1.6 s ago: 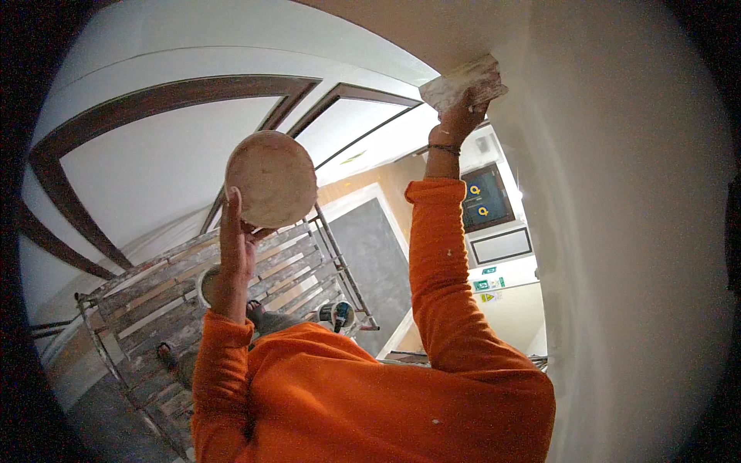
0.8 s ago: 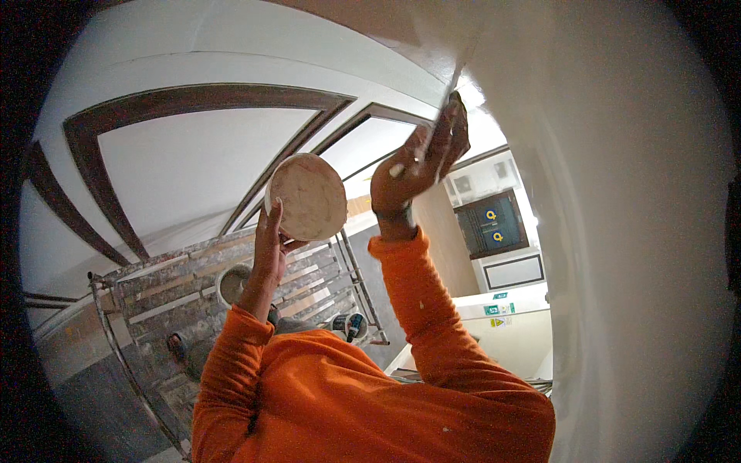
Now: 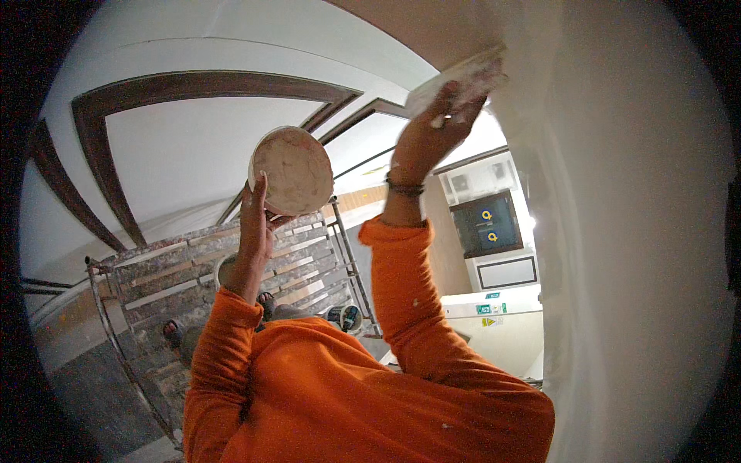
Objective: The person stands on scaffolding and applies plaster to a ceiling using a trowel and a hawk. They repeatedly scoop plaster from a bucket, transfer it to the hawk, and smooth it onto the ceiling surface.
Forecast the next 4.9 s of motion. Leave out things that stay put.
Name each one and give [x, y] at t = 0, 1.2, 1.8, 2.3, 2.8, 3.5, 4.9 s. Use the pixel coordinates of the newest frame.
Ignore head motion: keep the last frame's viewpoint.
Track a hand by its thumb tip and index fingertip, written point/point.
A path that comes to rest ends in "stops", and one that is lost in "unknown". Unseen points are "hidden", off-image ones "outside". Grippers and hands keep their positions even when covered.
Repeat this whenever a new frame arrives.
round plaster bowl: [291, 171] [279, 166] [260, 165] [262, 162] [249, 160] [249, 160] [216, 161]
flat plastering blade: [459, 87] [451, 85] [444, 84] [471, 113] [292, 87] [444, 106] [408, 78]
left hand: [261, 178]/[266, 171] [248, 169]/[254, 164] [225, 175]/[233, 168] [228, 171]/[236, 165] [221, 172]/[230, 163] [213, 171]/[224, 163] [185, 182]/[194, 172]
right hand: [456, 85]/[484, 78] [447, 79]/[483, 80] [418, 101]/[436, 74] [452, 123]/[476, 121] [289, 102]/[329, 49] [411, 112]/[445, 100] [382, 79]/[445, 71]

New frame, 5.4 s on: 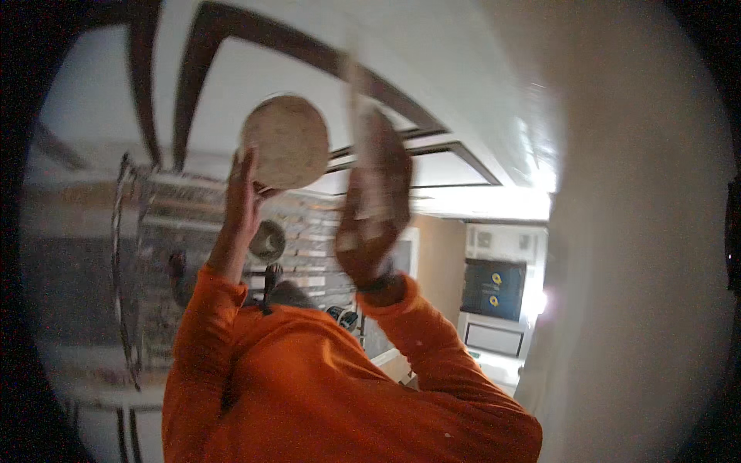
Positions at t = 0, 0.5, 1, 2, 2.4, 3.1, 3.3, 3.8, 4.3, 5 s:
round plaster bowl: [285, 142] [274, 258] [245, 283] [105, 207] [105, 242] [136, 261] [153, 265] [136, 260] [94, 200] [104, 211]
flat plastering blade: [361, 127] [379, 200] [364, 218] [205, 154] [205, 140] [208, 138] [210, 139] [227, 160] [115, 201] [149, 224]
left hand: [251, 149]/[254, 143] [244, 269]/[246, 258] [215, 309]/[220, 293] [87, 237]/[90, 223] [83, 262]/[94, 249] [121, 293]/[129, 280] [135, 298]/[143, 284] [116, 287]/[126, 274] [81, 238]/[77, 212] [85, 225]/[96, 209]
right hand: [347, 189]/[365, 139] [384, 215]/[390, 200] [373, 234]/[376, 218] [211, 171]/[219, 159] [207, 156]/[217, 140] [218, 151]/[226, 137] [216, 153]/[221, 142] [221, 172]/[221, 161] [146, 214]/[123, 192] [141, 222]/[132, 212]

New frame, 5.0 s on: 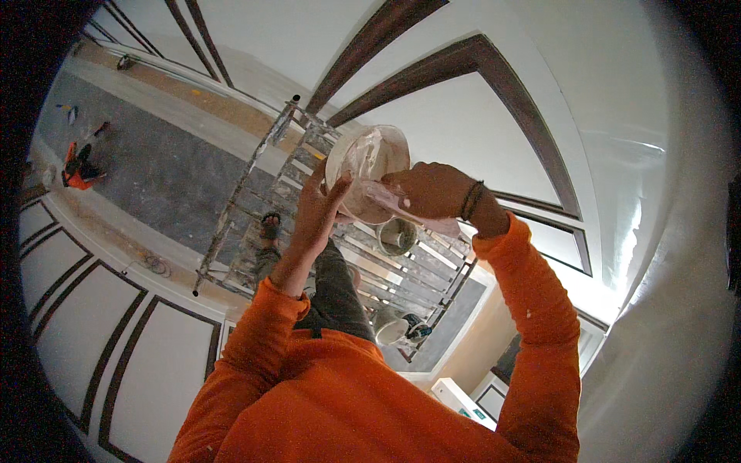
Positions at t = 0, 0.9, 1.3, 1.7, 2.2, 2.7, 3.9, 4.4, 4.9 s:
round plaster bowl: [367, 171] [487, 171] [559, 195] [582, 196] [593, 195] [567, 171] [561, 206] [535, 198] [503, 211]
flat plastering blade: [408, 206] [565, 248] [643, 287] [649, 232] [657, 284] [645, 246] [655, 252] [651, 283] [641, 305]
left hand: [351, 175]/[338, 157] [449, 158]/[436, 143] [547, 177]/[529, 168] [579, 176]/[555, 168] [586, 175]/[565, 166] [557, 149]/[530, 138] [551, 188]/[533, 176] [520, 183]/[505, 170] [477, 195]/[468, 181]
right hand: [402, 202]/[386, 184] [557, 284]/[569, 267] [618, 301]/[641, 294] [621, 233]/[637, 233] [645, 288]/[658, 301] [612, 262]/[649, 243] [642, 251]/[656, 257] [637, 279]/[653, 280] [635, 304]/[637, 305]

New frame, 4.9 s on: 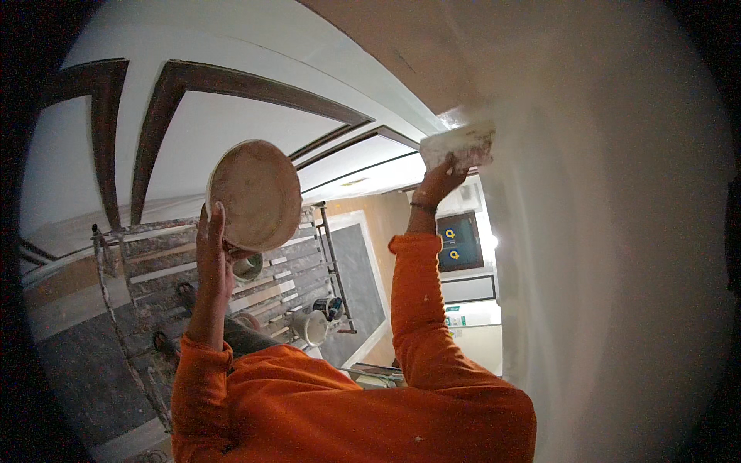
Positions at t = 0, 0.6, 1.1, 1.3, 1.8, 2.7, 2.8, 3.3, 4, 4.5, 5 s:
round plaster bowl: [254, 196] [206, 272] [196, 258] [187, 266] [180, 264] [169, 274] [170, 272] [160, 291] [146, 293] [147, 293] [137, 292]
flat plastering blade: [459, 147] [418, 119] [392, 124] [422, 122] [324, 105] [441, 158] [455, 152] [335, 62] [417, 125] [269, 37] [271, 49]
left hand: [216, 211]/[218, 197] [172, 292]/[177, 278] [160, 285]/[163, 272] [154, 296]/[158, 282] [160, 308]/[149, 283] [155, 320]/[144, 298] [156, 319]/[145, 296] [152, 335]/[137, 312] [141, 343]/[128, 321] [131, 338]/[128, 317] [116, 333]/[122, 311]
right hand: [450, 152]/[456, 150] [385, 135]/[423, 106] [362, 149]/[392, 129] [413, 129]/[446, 127] [308, 137]/[337, 83] [422, 165]/[440, 155] [443, 157]/[458, 154] [328, 100]/[359, 57] [394, 131]/[424, 122] [254, 85]/[273, 21] [274, 95]/[263, 52]

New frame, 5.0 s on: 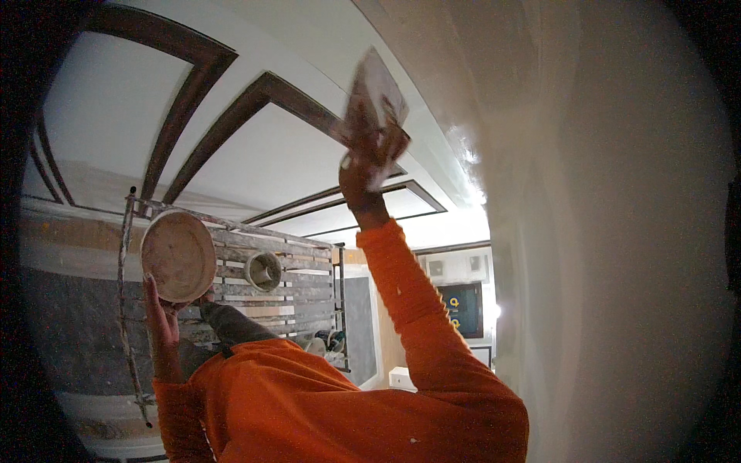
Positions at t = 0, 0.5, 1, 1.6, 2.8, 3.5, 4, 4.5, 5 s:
round plaster bowl: [178, 256] [178, 257] [176, 259] [174, 263] [163, 260] [151, 254] [147, 266] stops
flat plastering blade: [373, 102] [384, 56] [394, 87] [359, 49] [291, 20] [394, 60] outside [346, 40] [348, 6]
left hand: [146, 282]/[153, 268] [145, 280]/[152, 270] [143, 284]/[151, 271] [141, 288]/[150, 274] [134, 281]/[141, 276] [124, 281]/[132, 265] [120, 298]/[128, 285] [120, 290]/[130, 273] [115, 283]/[127, 278]
right hand: [364, 136]/[370, 103] [349, 81]/[389, 42] [376, 122]/[373, 87] [317, 86]/[365, 44] [300, 73]/[313, 5] [360, 67]/[392, 30] [256, 15]/outside [336, 78]/[330, 35] [318, 32]/outside

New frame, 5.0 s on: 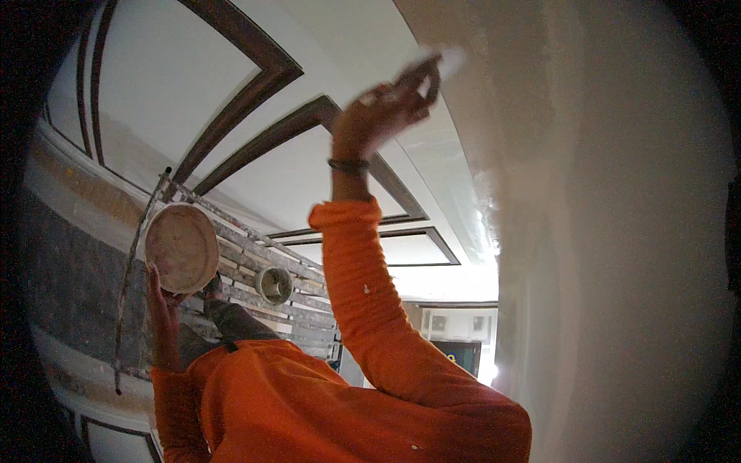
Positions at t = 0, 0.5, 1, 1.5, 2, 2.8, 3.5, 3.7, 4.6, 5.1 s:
round plaster bowl: [182, 249] [181, 257] [178, 268] [179, 272] [184, 268] [183, 269] hidden hidden [182, 277] [176, 279]
flat plastering blade: [419, 72] [436, 92] [461, 159] [416, 150] [436, 212] [463, 205] [483, 224] [475, 201] [486, 212] [379, 93]
left hand: [147, 257]/[155, 257] [146, 268]/[156, 264] [145, 290]/[151, 275] [147, 297]/[154, 282] [154, 290]/[159, 276] [164, 298]/[155, 278] unknown
right hand: [391, 88]/[435, 63] [416, 131]/[417, 86] [442, 156]/[478, 149] [392, 172]/[405, 139] [416, 205]/[444, 189] [456, 204]/[472, 189] [475, 227]/[493, 231] [459, 196]/[491, 199] [472, 210]/[494, 216] [369, 139]/[386, 97]

